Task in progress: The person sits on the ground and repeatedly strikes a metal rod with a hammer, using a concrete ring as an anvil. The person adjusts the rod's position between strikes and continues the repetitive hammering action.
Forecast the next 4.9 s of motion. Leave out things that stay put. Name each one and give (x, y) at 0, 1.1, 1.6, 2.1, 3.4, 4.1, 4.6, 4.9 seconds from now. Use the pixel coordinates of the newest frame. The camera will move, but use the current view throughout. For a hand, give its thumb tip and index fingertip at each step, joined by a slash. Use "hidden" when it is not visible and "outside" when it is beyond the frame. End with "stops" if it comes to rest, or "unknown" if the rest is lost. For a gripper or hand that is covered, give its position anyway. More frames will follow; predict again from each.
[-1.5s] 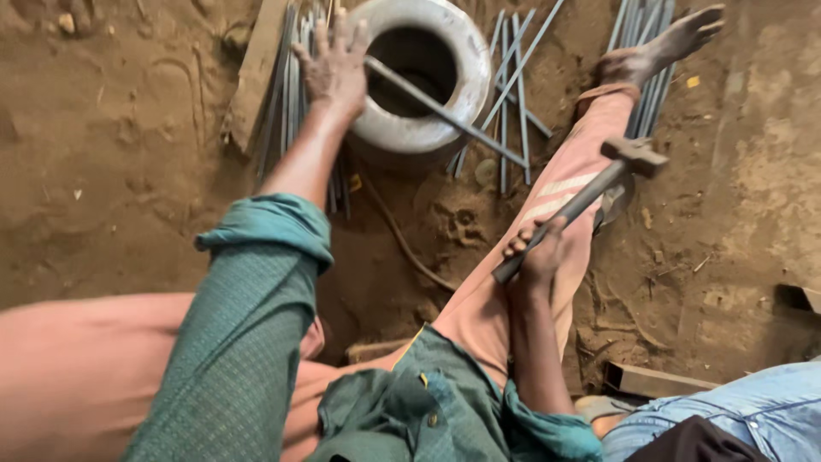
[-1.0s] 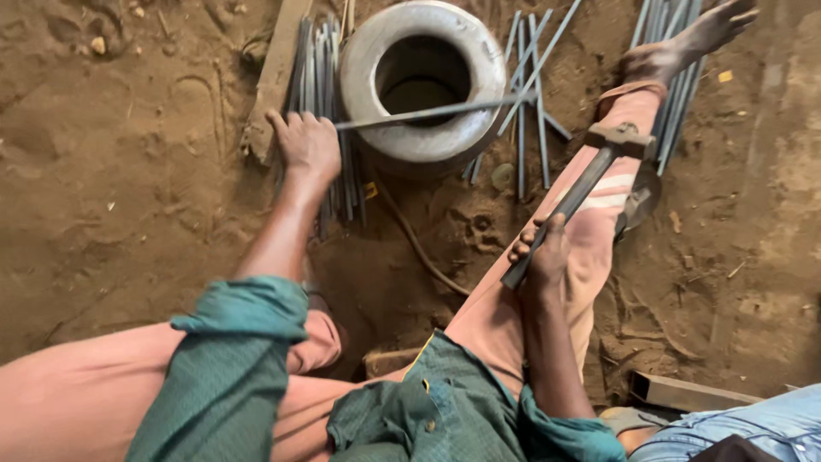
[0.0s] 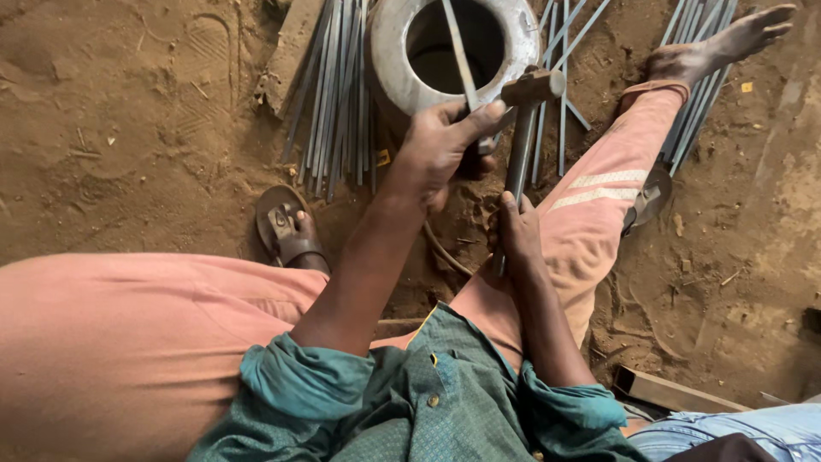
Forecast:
short-handled sledge hammer: (520, 154) (477, 174) (469, 168) (439, 127) (458, 199) (472, 138) (469, 157) (468, 196)
thin square metal rod: (460, 58) (402, 96) (392, 153) (399, 131) (416, 144) (404, 132) (407, 132) (413, 137)
left hand: (497, 114)/(495, 124) (404, 198)/(400, 187) (389, 196)/(397, 218) (395, 179)/(406, 199) (425, 187)/(431, 189) (392, 202)/(389, 195) (403, 191)/(397, 192) (411, 174)/(427, 173)
right hand: (506, 197)/(501, 211) (463, 210)/(461, 215) (454, 190)/(453, 181) (435, 163)/(443, 155) (446, 228)/(449, 232) (457, 178)/(455, 179) (459, 181)/(458, 193) (456, 224)/(456, 234)

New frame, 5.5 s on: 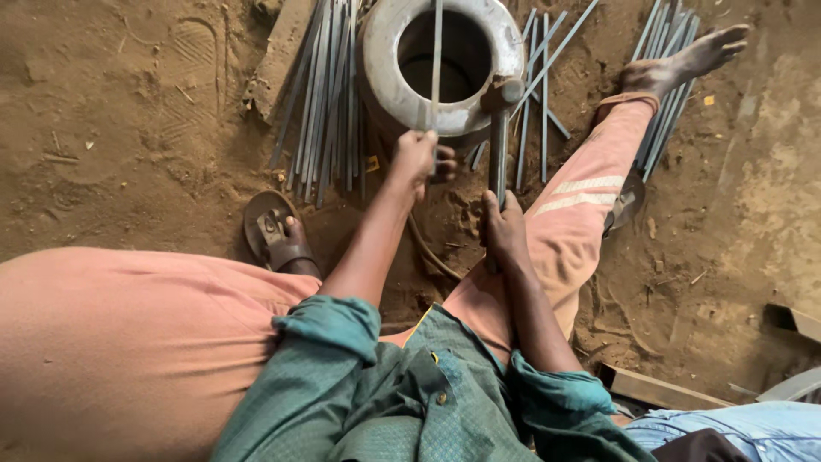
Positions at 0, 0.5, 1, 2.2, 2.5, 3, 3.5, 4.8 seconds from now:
short-handled sledge hammer: (498, 154) (594, 64) (507, 97) (501, 90) (481, 125) (490, 162) (501, 129) (484, 168)
thin square metal rod: (436, 71) (429, 65) (425, 65) (413, 75) (410, 80) (421, 80) (388, 86) (433, 76)
left hand: (434, 131)/(442, 137) (432, 123)/(437, 148) (429, 118)/(435, 144) (391, 146)/(391, 151) (389, 147)/(387, 153) (424, 150)/(425, 164) (370, 156)/(362, 163) (446, 140)/(451, 157)
right hand: (488, 189)/(487, 201) (552, 131)/(540, 127) (493, 142)/(495, 158) (476, 131)/(471, 140) (475, 172)/(473, 187) (479, 196)/(478, 211) (492, 172)/(479, 189) (475, 202)/(472, 217)

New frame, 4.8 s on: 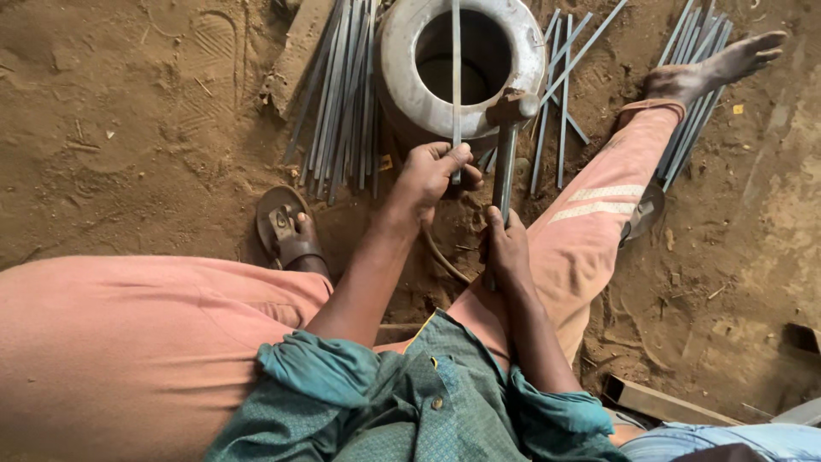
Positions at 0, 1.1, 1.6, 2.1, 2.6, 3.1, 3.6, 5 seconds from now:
short-handled sledge hammer: (504, 173) (602, 58) (578, 36) (560, 102) (514, 157) (508, 159) (508, 160) (506, 168)
thin square metal rod: (457, 80) (448, 71) (445, 77) (438, 81) (466, 78) (472, 80) (464, 78) (427, 84)
left hand: (467, 145)/(471, 161) (446, 131)/(453, 159) (442, 143)/(446, 174) (438, 144)/(446, 175) (488, 141)/(485, 155) (466, 111)/(489, 138) (470, 126)/(478, 135) (426, 156)/(415, 166)
right hand: (492, 207)/(489, 222) (567, 100)/(555, 103) (555, 68)/(545, 82) (535, 147)/(529, 166) (502, 191)/(501, 201) (495, 192)/(497, 205) (496, 194)/(496, 208) (491, 202)/(496, 214)

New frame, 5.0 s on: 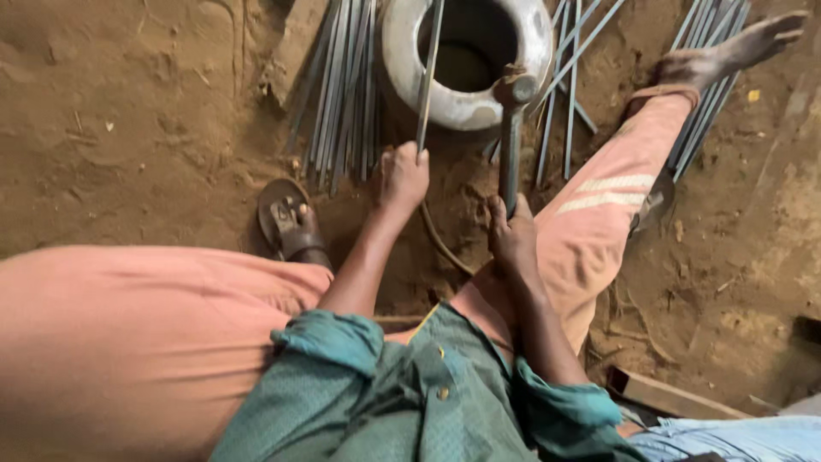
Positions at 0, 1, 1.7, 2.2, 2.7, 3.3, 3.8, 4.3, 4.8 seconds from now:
short-handled sledge hammer: (511, 157) (512, 146) (516, 146) (589, 216) (568, 218) (550, 199) (533, 173) (520, 165) (523, 166)
thin square metal rod: (430, 71) (434, 72) (434, 72) (470, 72) (459, 94) (433, 103) (473, 134) (463, 118) (463, 104)
left hand: (429, 145)/(418, 155) (467, 347)/(477, 325) (415, 122)/(404, 137) (484, 93)/(484, 85) outside (344, 159)/(351, 140) (458, 220)/(446, 212) (464, 181)/(464, 194) (458, 165)/(462, 177)
right hand: (496, 192)/(500, 204) (489, 189)/(494, 187) (495, 185)/(495, 189) (570, 238)/(553, 229) (555, 239)/(539, 231) (538, 218)/(524, 213) (515, 211)/(510, 206) (508, 200)/(503, 203) (509, 199)/(504, 202)

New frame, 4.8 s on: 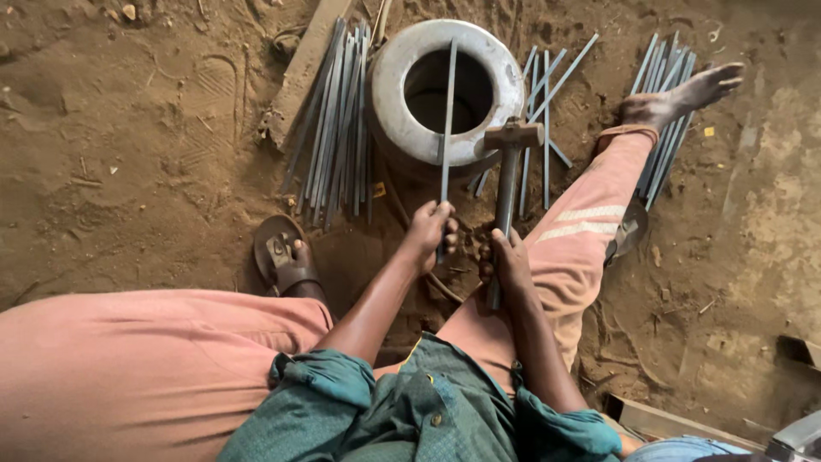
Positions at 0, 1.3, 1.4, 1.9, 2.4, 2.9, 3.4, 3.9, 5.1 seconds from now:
short-handled sledge hammer: (505, 199) (507, 173) (502, 175) (507, 177) (503, 175) (547, 122) (533, 131) (505, 184) (500, 184)
thin square metal rod: (448, 145) (455, 132) (465, 123) (473, 118) (469, 115) (447, 109) (445, 104) (458, 102) (454, 106)
left hand: (446, 200)/(450, 211) (453, 180)/(464, 183) (458, 165)/(481, 163) (464, 141)/(492, 139) (464, 147)/(481, 157) (444, 164)/(447, 186) (448, 157)/(452, 184) (453, 139)/(474, 143) (451, 146)/(465, 152)
right hand: (495, 229)/(490, 233) (497, 206)/(503, 205) (491, 209)/(497, 208) (490, 211)/(494, 212) (488, 213)/(493, 216) (523, 172)/(513, 169) (521, 172)/(519, 183) (492, 215)/(494, 227) (487, 216)/(489, 225)

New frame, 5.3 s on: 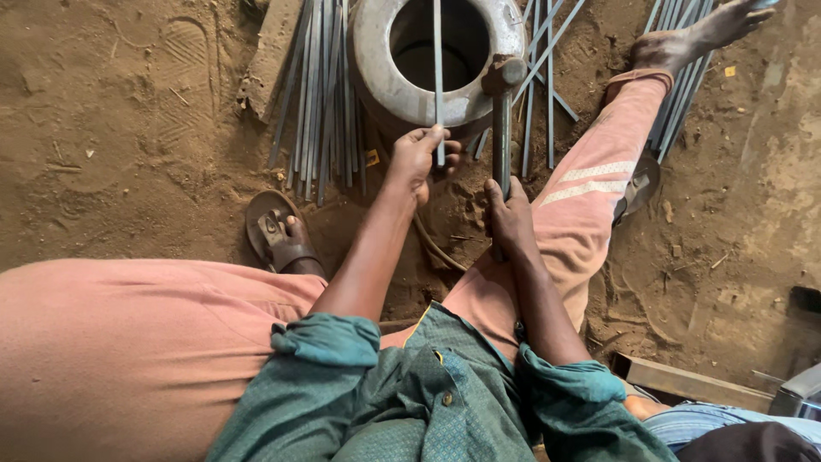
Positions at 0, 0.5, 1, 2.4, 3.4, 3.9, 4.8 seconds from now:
short-handled sledge hammer: (502, 144) (503, 145) (503, 144) (502, 142) (505, 141) (515, 136) (503, 86)
thin square metal rod: (439, 71) (432, 64) (454, 53) (419, 62) (433, 79) (428, 72) (423, 65)
left hand: (440, 122)/(447, 133) (445, 134)/(437, 146) (479, 116)/(483, 126) (412, 123)/(412, 130) (441, 151)/(440, 167) (426, 146)/(438, 165) (431, 123)/(430, 149)
right hand: (490, 181)/(492, 189) (492, 179)/(494, 182) (492, 178)/(492, 178) (490, 179)/(494, 185) (493, 177)/(495, 185) (507, 167)/(496, 175) (495, 118)/(496, 136)

